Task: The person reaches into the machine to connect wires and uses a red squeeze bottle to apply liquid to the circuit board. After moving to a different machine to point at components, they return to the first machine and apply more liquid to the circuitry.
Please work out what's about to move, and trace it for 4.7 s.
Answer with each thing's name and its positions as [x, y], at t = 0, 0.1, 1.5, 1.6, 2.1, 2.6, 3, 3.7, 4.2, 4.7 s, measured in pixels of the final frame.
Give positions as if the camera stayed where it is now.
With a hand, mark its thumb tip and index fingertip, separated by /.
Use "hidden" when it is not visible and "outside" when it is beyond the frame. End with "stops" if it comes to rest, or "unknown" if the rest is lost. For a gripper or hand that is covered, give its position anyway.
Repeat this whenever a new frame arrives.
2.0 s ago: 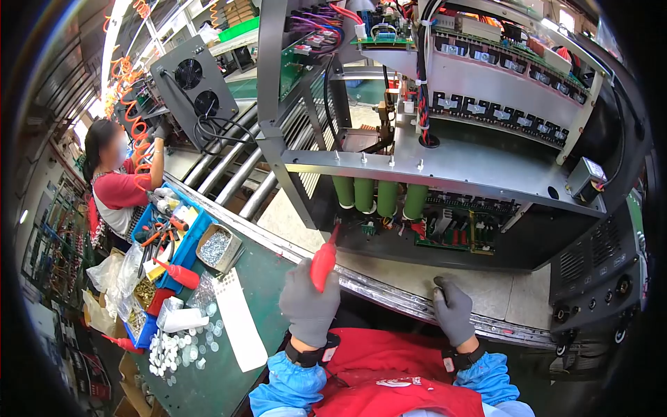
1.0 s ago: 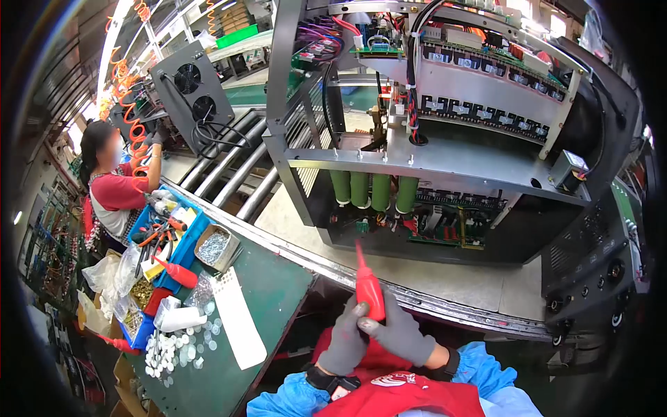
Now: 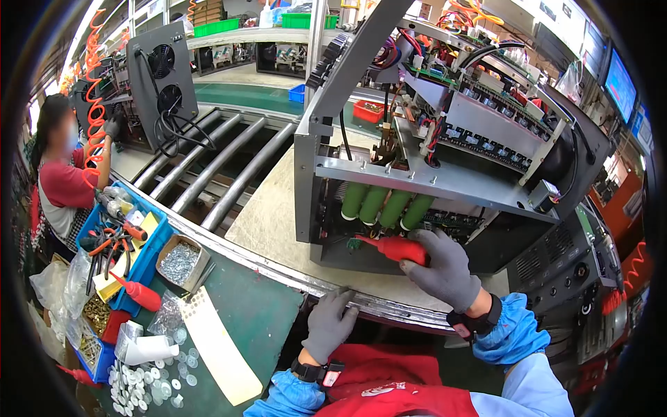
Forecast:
red squeeze bottle: [399, 249] [399, 248] [497, 274] [493, 272] [480, 261] [488, 264] [488, 265] [493, 268] [497, 290] [490, 286]
left hand: [354, 309]/[350, 292] [354, 309]/[351, 293] [359, 311]/[360, 296] stops
right hand: [406, 264]/[412, 237] [406, 263]/[412, 235] [494, 289]/[509, 273] [490, 286]/[506, 269] [478, 275]/[490, 258] [485, 276]/[498, 262] [485, 276]/[498, 263] [489, 276]/[501, 267] [492, 299]/[505, 289] [485, 298]/[499, 286]

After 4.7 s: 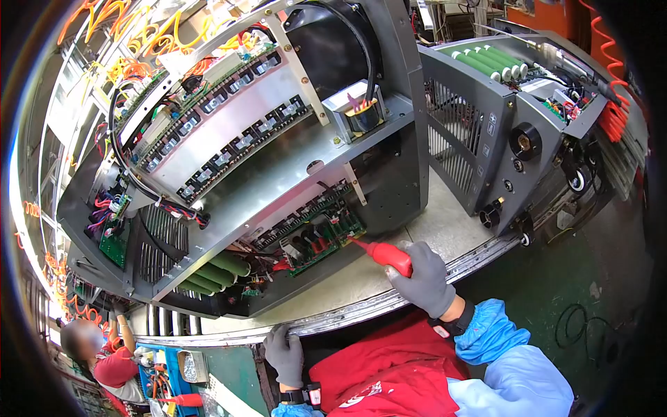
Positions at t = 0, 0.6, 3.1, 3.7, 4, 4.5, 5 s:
red squeeze bottle: [388, 255] [390, 256] outside hidden hidden hidden hidden
left hand: [293, 338]/[286, 328] [292, 338]/[286, 329] [517, 320]/[524, 303] [526, 400]/[532, 391] outside unknown

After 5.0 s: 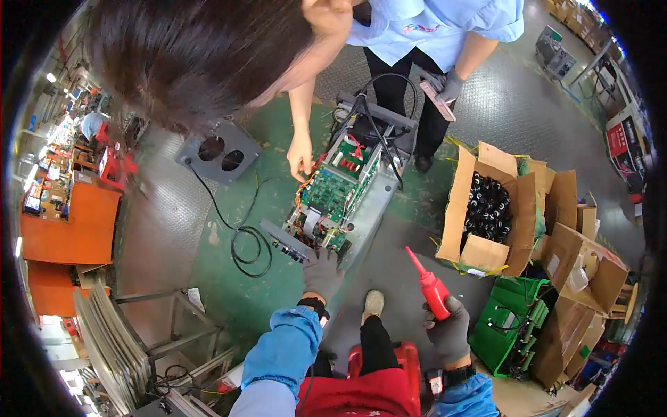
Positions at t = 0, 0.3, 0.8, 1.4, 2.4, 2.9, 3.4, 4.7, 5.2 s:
red squeeze bottle: [434, 293] [436, 282] [409, 256] [429, 263] [338, 290] [354, 286] [344, 281] [346, 280] [341, 283]
open gray welding machine with green circuit board on top: [341, 190] [341, 190] [343, 192] [338, 197] [304, 238] stops
left hand: [342, 271]/[333, 257] [340, 269]/[332, 257] [336, 269]/[332, 256] [341, 257]/[313, 239] [298, 285]/[267, 282] [305, 270]/[298, 271] [304, 268]/[300, 267] [305, 269]/[301, 266] [271, 306]/[250, 302]
right hand: [451, 298]/[435, 297] [452, 287]/[439, 286] [424, 262]/[413, 259] [444, 267]/[432, 266] [344, 296]/[351, 285] [359, 292]/[363, 285] [348, 288]/[356, 278] stops

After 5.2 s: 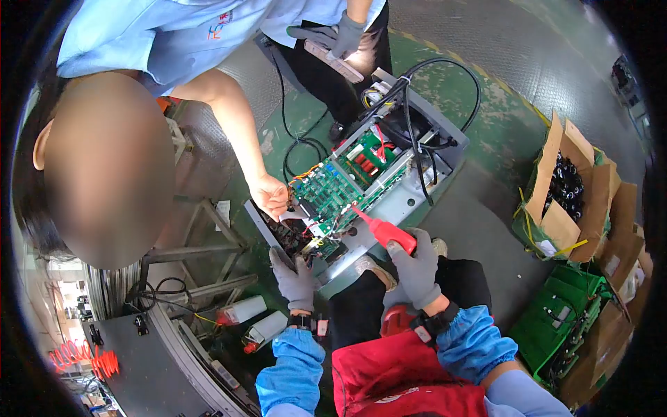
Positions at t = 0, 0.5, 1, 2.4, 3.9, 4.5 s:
red squeeze bottle: [389, 235] [384, 238] [385, 238] [383, 241] [441, 272] [367, 306]
open gray welding machine with green circuit board on top: [353, 179] [353, 179] [353, 179] [353, 179] [356, 186] [343, 201]
left hand: [298, 257]/[272, 249] [297, 257]/[271, 251] [298, 256]/[272, 252] [299, 256]/[274, 253] [307, 265]/[281, 259] [280, 265]/[257, 250]
right hand: [393, 245]/[405, 232] [387, 248]/[402, 235] [388, 249]/[403, 235] [383, 252]/[397, 240] [458, 278]/[450, 275] [382, 320]/[380, 309]

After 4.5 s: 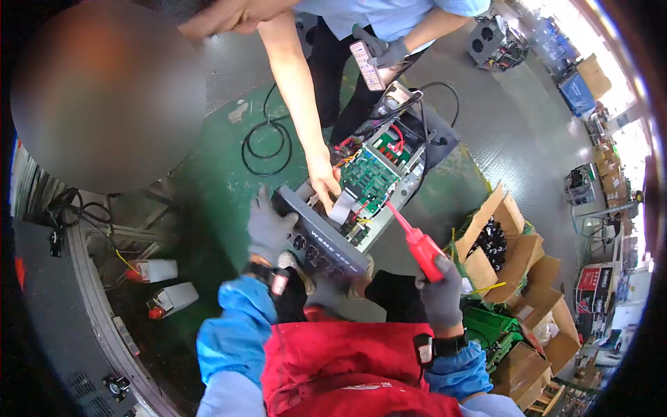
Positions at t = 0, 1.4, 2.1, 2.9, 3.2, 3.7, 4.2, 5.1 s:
red squeeze bottle: [423, 251] [472, 265] [388, 270] [380, 225] [383, 225] [378, 220] [379, 220] [377, 213]
open gray welding machine with green circuit board on top: [369, 177] [401, 188] [417, 195] [404, 183] stops
left hand: [293, 215]/[269, 192] [379, 276]/[366, 259] [396, 283]/[399, 276] [376, 237]/[372, 220] [380, 236]/[375, 219] [377, 232]/[371, 216] [377, 231]/[372, 212] [375, 224]/[371, 209]
right hand: [443, 258]/[429, 256] [475, 278]/[460, 267] [407, 282]/[406, 274] [429, 250]/[460, 249] stops

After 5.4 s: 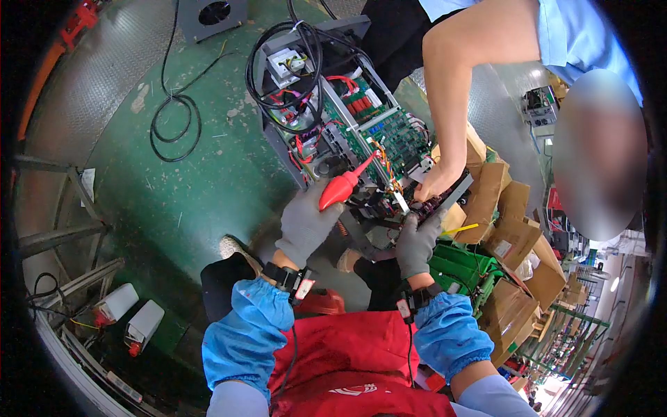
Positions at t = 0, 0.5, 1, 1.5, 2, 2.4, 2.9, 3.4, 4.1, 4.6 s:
red squeeze bottle: [340, 189] [333, 181] [333, 174] [319, 207] [444, 299] [499, 296] [498, 248] [461, 225] [443, 208] [436, 205]
open gray welding machine with green circuit board on top: [355, 130] [355, 130] [355, 130] [355, 130] [355, 130] [356, 136] [361, 142] [358, 148] stops
left hand: [338, 204]/[325, 182] [335, 197]/[321, 172] [333, 190]/[321, 167] [323, 228]/[319, 209] [453, 313]/[446, 296] [422, 260]/[418, 236] [404, 257]/[400, 242] [393, 264]/[387, 245] stops
right hand: [412, 215]/[445, 210] [413, 216]/[444, 210] [412, 216]/[443, 209] [408, 216]/[447, 210] [441, 330]/[436, 298] [498, 316]/[501, 293] [499, 268]/[511, 243] [463, 235]/[469, 218] [446, 217]/[452, 204] [440, 212]/[447, 202]

